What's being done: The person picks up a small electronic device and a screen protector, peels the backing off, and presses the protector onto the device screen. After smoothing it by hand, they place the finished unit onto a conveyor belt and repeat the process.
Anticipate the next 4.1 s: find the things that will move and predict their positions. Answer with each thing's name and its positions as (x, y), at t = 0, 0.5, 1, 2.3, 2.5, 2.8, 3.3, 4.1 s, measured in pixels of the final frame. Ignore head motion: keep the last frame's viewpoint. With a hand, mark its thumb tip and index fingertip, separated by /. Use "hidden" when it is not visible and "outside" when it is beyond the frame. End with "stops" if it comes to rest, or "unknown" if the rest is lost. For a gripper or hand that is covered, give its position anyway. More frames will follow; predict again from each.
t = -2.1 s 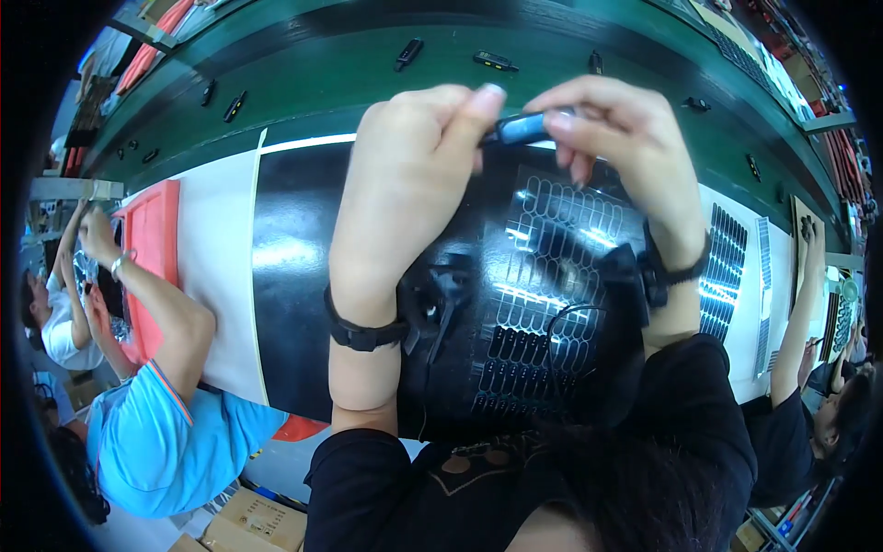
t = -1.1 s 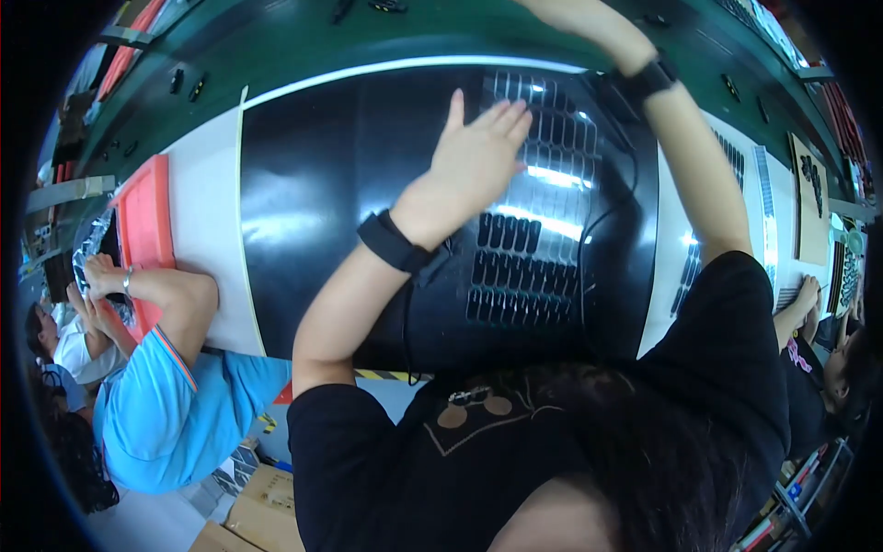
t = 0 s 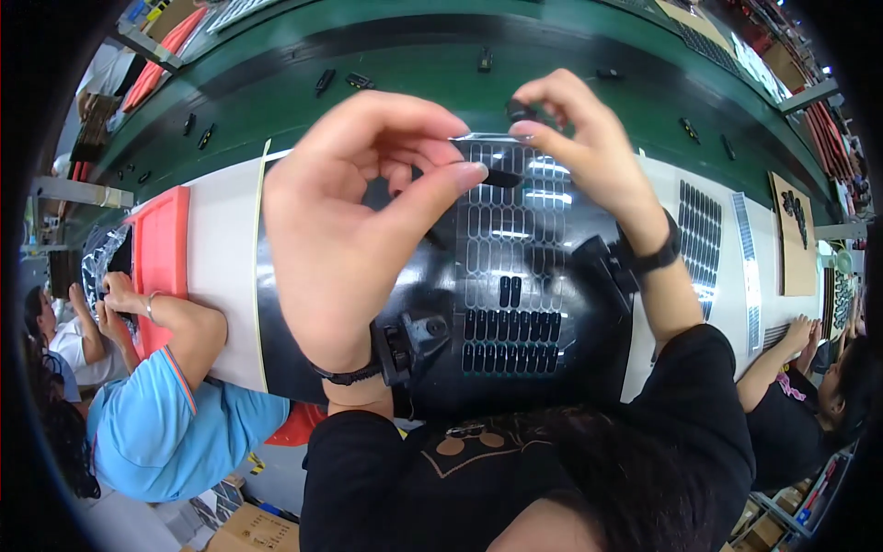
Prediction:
small black electronic device: (524, 113) (499, 115) (503, 109) hidden hidden (435, 46) stops
small black electronic device: (486, 61) (486, 61) (486, 61) (380, 50) (375, 50) (421, 63) (475, 79) (497, 97)
black oval screen protector: (494, 177) (505, 123) (511, 118) hidden hidden hidden hidden hidden
black oval screen protector: hidden hidden hidden (363, 102) (375, 96) (398, 85) (488, 103) (509, 119)
black oval screen protector: hidden (473, 54) (475, 55) (366, 54) (377, 53) (398, 26) (433, 24) (462, 39)
left hand: (455, 175)/(449, 129) (459, 115)/(424, 44) (464, 113)/(428, 48) (386, 91)/(351, 61) (382, 100)/(354, 62) (396, 97)/(359, 32) (451, 101)/(384, 29) (472, 116)/(423, 39)
right hand: (513, 142)/(519, 112) (516, 154)/(514, 97) (522, 147)/(519, 91) (395, 65)/(419, 58) (385, 61)/(401, 52) (455, 80)/(455, 55) (519, 131)/(518, 85) (532, 152)/(536, 102)

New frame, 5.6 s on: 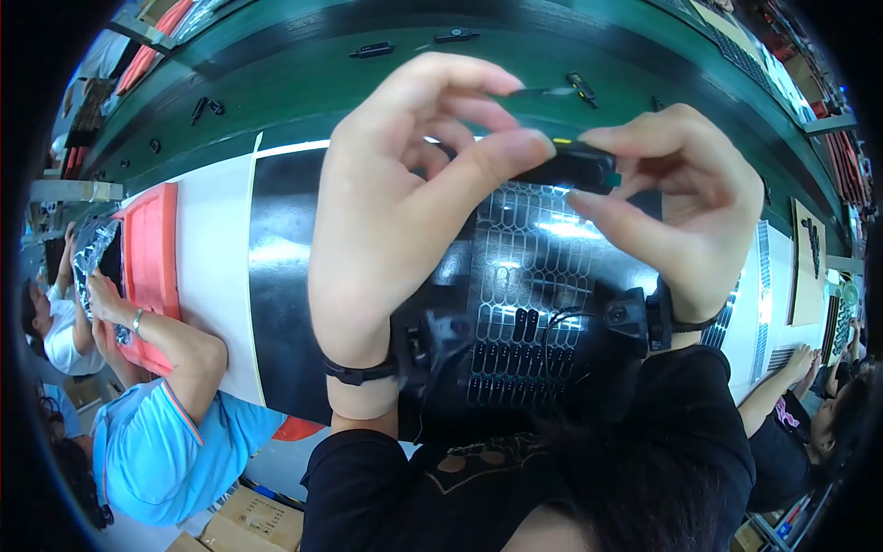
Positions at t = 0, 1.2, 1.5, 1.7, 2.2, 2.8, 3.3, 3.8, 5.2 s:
small black electronic device: (568, 164) (439, 68) (411, 53) stops
small black electronic device: (455, 36) (403, 14) (494, 37) (550, 133) (588, 151) (579, 143) (539, 54) (481, 64) (481, 64)
small black electronic device: (582, 90) (582, 90) (582, 90) (582, 90) (582, 90) (582, 90) (582, 90) (582, 90) (579, 223)
small black electronic device: (658, 103) (658, 103) (658, 103) (658, 103) (658, 103) (658, 103) (658, 103) hidden (613, 277)
black oval screen protector: (541, 92) (407, 63) (493, 121) (560, 151) (580, 163) (580, 145) hidden hidden hidden
left hand: (500, 167)/(493, 83) (394, 73)/(377, 67) (431, 111)/(415, 106) (500, 121)/(484, 138) (530, 128)/(512, 144) (508, 119)/(490, 145) (443, 82)/(439, 99) (325, 74)/(360, 74) (552, 318)/(566, 268)
right hand: (586, 204)/(595, 141) (402, 36)/(417, 28) (530, 70)/(524, 31) (561, 159)/(569, 96) (556, 189)/(573, 120) (568, 164)/(573, 106) (545, 42)/(546, 36) (498, 22)/(512, 6) (559, 203)/(538, 187)

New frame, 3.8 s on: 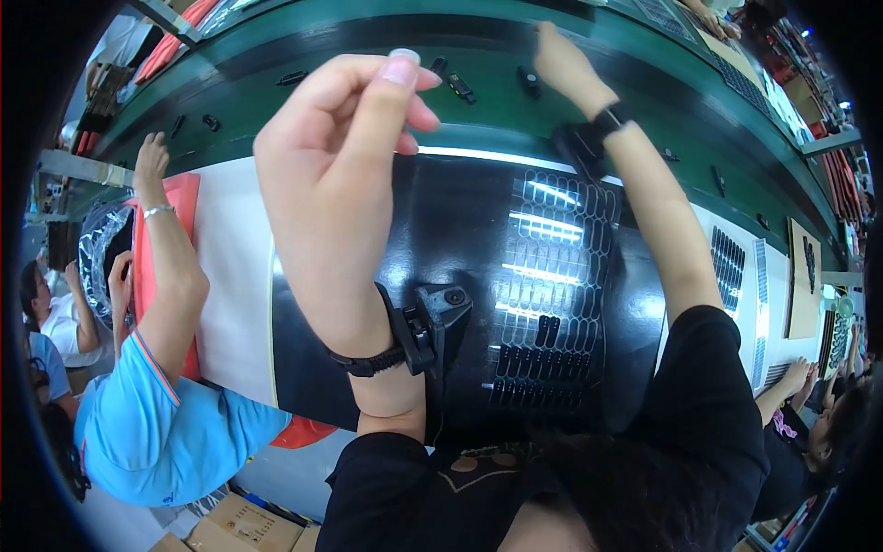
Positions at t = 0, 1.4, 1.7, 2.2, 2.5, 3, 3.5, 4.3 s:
small black electronic device: (461, 88) (593, 226) (647, 183) (647, 186) (651, 194) (643, 191) (633, 189) (546, 67)
small black electronic device: hidden (608, 255) (676, 204) (675, 219) (680, 226) (675, 229) (670, 214) hidden
small black electronic device: hidden (682, 182) (682, 182) (682, 182) (682, 182) (682, 182) (682, 182) (508, 103)
black oval screen protector: hidden hidden (621, 227) (626, 191) (631, 199) (630, 196) (625, 189) hidden
black oval screen protector: hidden hidden (602, 78) (571, 54) (578, 55) (587, 62) (596, 63) hidden
left hand: (400, 70)/(423, 77) (578, 302)/(594, 253) (584, 194)/(527, 78) (585, 155)/(530, 71) (582, 167)/(536, 74) (579, 169)/(542, 73) (598, 165)/(571, 82) (524, 146)/(507, 118)
right hand: (518, 47)/(531, 33) (574, 214)/(555, 200) (616, 195)/(620, 147) (605, 212)/(621, 155) (605, 218)/(622, 161) (603, 214)/(623, 160) (606, 207)/(615, 157) (499, 106)/(513, 90)

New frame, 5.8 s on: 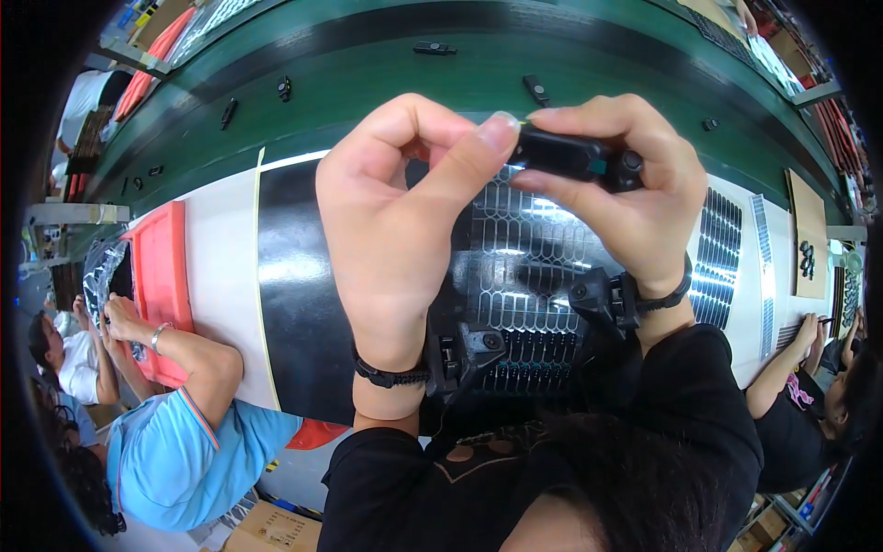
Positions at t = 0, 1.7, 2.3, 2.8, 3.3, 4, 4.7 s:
small black electronic device: (625, 168) (574, 95) hidden hidden (537, 223) hidden hidden
small black electronic device: (557, 152) (517, 106) (289, 111) stops
small black electronic device: (535, 90) (535, 90) (442, 99) (491, 180) (521, 321) (521, 321) (501, 281)
left hand: (507, 122)/(481, 149) (450, 115)/(449, 115) (411, 118)/(409, 115) (473, 170)/(460, 150) (487, 348)/(492, 325) (504, 336)/(503, 331) (445, 280)/(444, 250)
right hand: (527, 185)/(547, 124) (532, 95)/(526, 89) (428, 89)/(452, 72) (502, 135)/(493, 142) (510, 243)/(506, 235) (499, 285)/(508, 254) (508, 283)/(507, 261)

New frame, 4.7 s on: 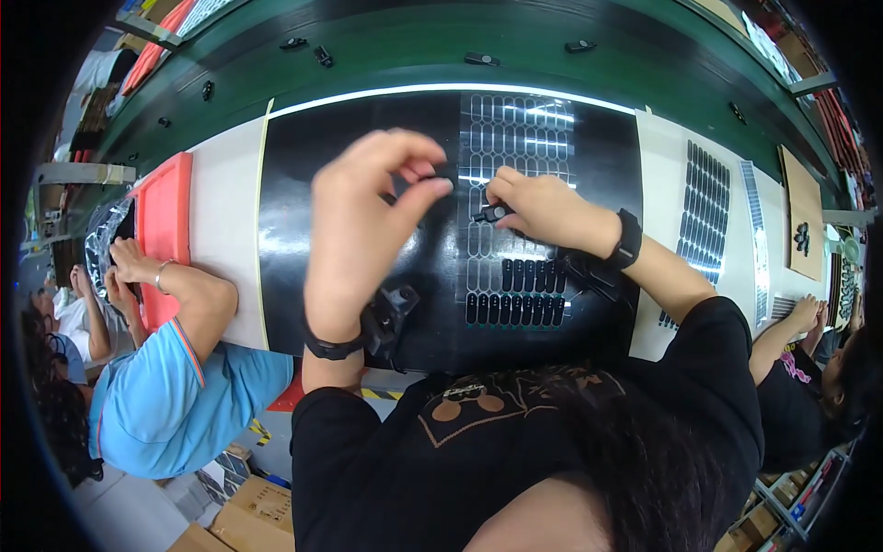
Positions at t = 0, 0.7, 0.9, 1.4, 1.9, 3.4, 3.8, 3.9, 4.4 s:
small black electronic device: hidden (570, 98) (577, 106) (589, 114) (583, 113) hidden hidden (480, 30) (529, 71)
small black electronic device: (491, 214) (519, 81) (520, 75) (532, 78) (528, 73) (362, 24) stops
small black electronic device: (480, 59) (480, 59) (480, 59) hidden hidden hidden (375, 29) (397, 32) (417, 32)
black oval screen protector: hidden (508, 88) (521, 100) (538, 101) (537, 96) hidden hidden hidden hidden
black oval screen protector: hidden hidden hidden hidden hidden (304, 100) (351, 82) (372, 76) (446, 67)
black oval screen protector: hidden (484, 14) (494, 19) (507, 27) (491, 13) (289, 30) (312, 14) (319, 8) outside
left hand: (438, 188)/(438, 159) (466, 85)/(433, 9) (487, 90)/(449, 15) (500, 87)/(474, 18) (507, 80)/(468, 8) (298, 63)/(272, 45) (319, 83)/(277, 31) (337, 80)/(294, 21) (387, 66)/(337, 4)
right hand: (498, 222)/(498, 202) (522, 101)/(506, 70) (518, 127)/(510, 82) (523, 121)/(519, 78) (520, 112)/(518, 71) (356, 68)/(373, 50) (385, 27)/(386, 26) (422, 46)/(422, 33) (460, 97)/(453, 43)

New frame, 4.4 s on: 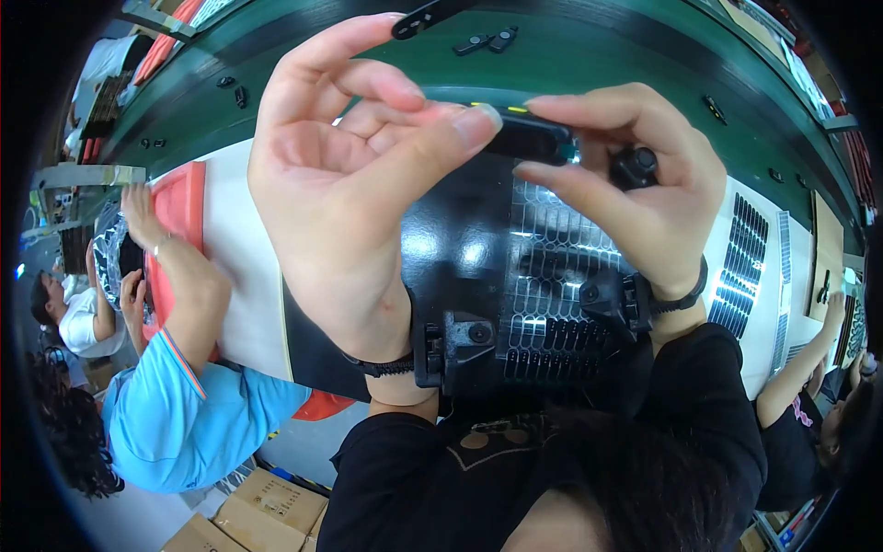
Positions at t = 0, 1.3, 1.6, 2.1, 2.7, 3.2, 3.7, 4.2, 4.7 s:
small black electronic device: (633, 167) hidden hidden (464, 6) (598, 116) (613, 117) (632, 135) (649, 131) (642, 120)
small black electronic device: (524, 134) (516, 58) (454, 36) stops
small black electronic device: (502, 40) (502, 40) (404, 47) (359, 1) (330, 11) (397, 27) (480, 38) (519, 29) (522, 4)
black oval screen protector: (430, 14) (407, 35) (384, 92) (385, 95) (503, 98) (515, 101) (544, 115) (564, 108) (547, 107)
left hand: (443, 127)/(368, 22) (412, 71)/(392, 47) (350, 80)/(347, 94) (356, 94)/(331, 83) (440, 88)/(413, 73) (449, 99)/(412, 85) (486, 100)/(455, 91) (498, 94)/(479, 96) (520, 98)/(531, 93)
right hand: (536, 178)/(539, 107) (538, 56)/(531, 45) (403, 39)/(403, 20) (409, 20)/(410, 11) (490, 131)/(486, 65) (506, 141)/(506, 70) (528, 144)/(527, 75) (546, 125)/(545, 69) (577, 99)/(548, 70)

